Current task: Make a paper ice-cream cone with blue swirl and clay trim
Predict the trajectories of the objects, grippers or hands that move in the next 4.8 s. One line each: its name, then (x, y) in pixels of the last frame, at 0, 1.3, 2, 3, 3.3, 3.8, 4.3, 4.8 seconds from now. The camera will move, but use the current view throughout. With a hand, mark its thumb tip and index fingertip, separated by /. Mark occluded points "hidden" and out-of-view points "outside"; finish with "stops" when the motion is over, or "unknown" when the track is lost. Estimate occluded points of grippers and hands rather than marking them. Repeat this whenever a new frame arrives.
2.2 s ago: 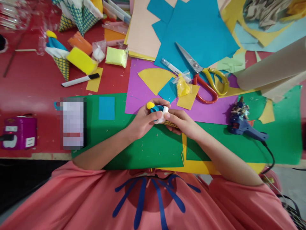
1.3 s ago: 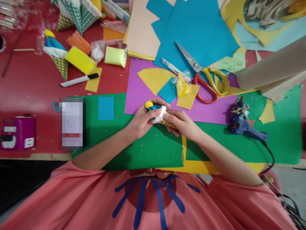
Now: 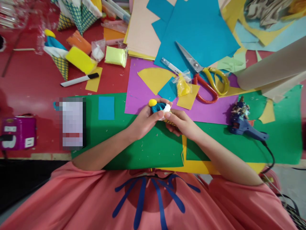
left hand: (166, 111)/(166, 103) (165, 111)/(166, 104) (160, 108)/(163, 97) (163, 111)/(167, 104) (163, 109)/(167, 103) (161, 107)/(166, 100) (156, 99)/(160, 95) (160, 101)/(164, 96)
right hand: (162, 111)/(163, 121) (163, 112)/(165, 123) (162, 119)/(160, 116) (163, 112)/(167, 122) (164, 112)/(167, 122) (163, 112)/(165, 120) (161, 116)/(161, 119) (164, 112)/(165, 112)

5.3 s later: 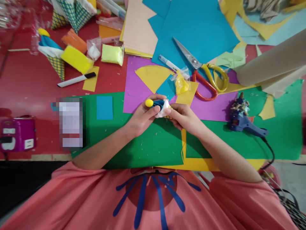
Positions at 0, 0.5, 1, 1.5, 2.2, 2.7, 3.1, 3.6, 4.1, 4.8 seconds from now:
paper ice-cream cone with blue swirl and white clay trim: (162, 108) (162, 109) (162, 108) (154, 103) (154, 106) (157, 110) (156, 110) (156, 110) (156, 110) (155, 105)
left hand: (160, 106)/(165, 99) (160, 107)/(166, 100) (160, 105)/(165, 96) (142, 86)/(157, 89) (146, 90)/(158, 95) (150, 92)/(164, 98) (149, 92)/(164, 100) (149, 90)/(163, 97) (149, 91)/(163, 95) (144, 88)/(158, 88)
right hand: (163, 108)/(165, 116) (163, 108)/(166, 117) (163, 108)/(166, 117) (159, 117)/(158, 125) (156, 125)/(154, 107) (164, 120)/(159, 104) (163, 121)/(156, 104) (162, 124)/(155, 108) (168, 122)/(157, 109) (163, 111)/(162, 116)

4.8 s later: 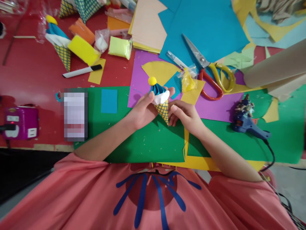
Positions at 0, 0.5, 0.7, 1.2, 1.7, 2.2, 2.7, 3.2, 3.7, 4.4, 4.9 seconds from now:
left hand: (151, 83)/(165, 84) (152, 84)/(164, 84) (151, 83)/(164, 88) (157, 87)/(166, 92) (159, 87)/(165, 92) (158, 84)/(166, 91) (159, 87)/(167, 91) (159, 87)/(167, 92) (154, 84)/(164, 87) (157, 87)/(164, 93) (163, 91)/(166, 93)
right hand: (170, 106)/(167, 112) (159, 118)/(163, 115) (163, 116)/(167, 116) (178, 102)/(174, 107) (169, 115)/(163, 97) (168, 117)/(160, 101) (173, 115)/(164, 100) (168, 120)/(160, 104) (170, 118)/(172, 94) (168, 117)/(160, 103) (166, 118)/(159, 103)

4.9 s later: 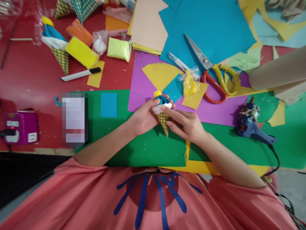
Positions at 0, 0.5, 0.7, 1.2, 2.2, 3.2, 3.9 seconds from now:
paper ice-cream cone with blue swirl and white clay trim: (162, 111) (163, 111) (162, 111) (163, 113) (170, 106) (169, 110) (168, 109)
left hand: (163, 96)/(167, 98) (163, 95)/(168, 98) (161, 95)/(167, 97) (161, 105)/(169, 93) (163, 112)/(167, 102) (163, 110)/(168, 105) (163, 112)/(169, 105)
right hand: (167, 123)/(160, 108) (168, 123)/(159, 112) (168, 126)/(158, 118) (166, 123)/(158, 126) (168, 117)/(162, 112) (166, 123)/(162, 112) (162, 126)/(164, 109)

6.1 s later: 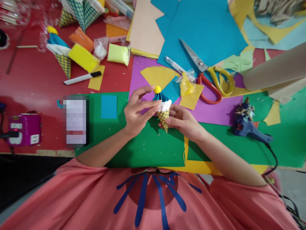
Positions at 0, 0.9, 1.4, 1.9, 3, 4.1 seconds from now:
right hand: (164, 120)/(161, 109) (161, 128)/(163, 111) (162, 124)/(165, 109) (163, 122)/(165, 104) (162, 123)/(167, 101) (163, 123)/(167, 101)

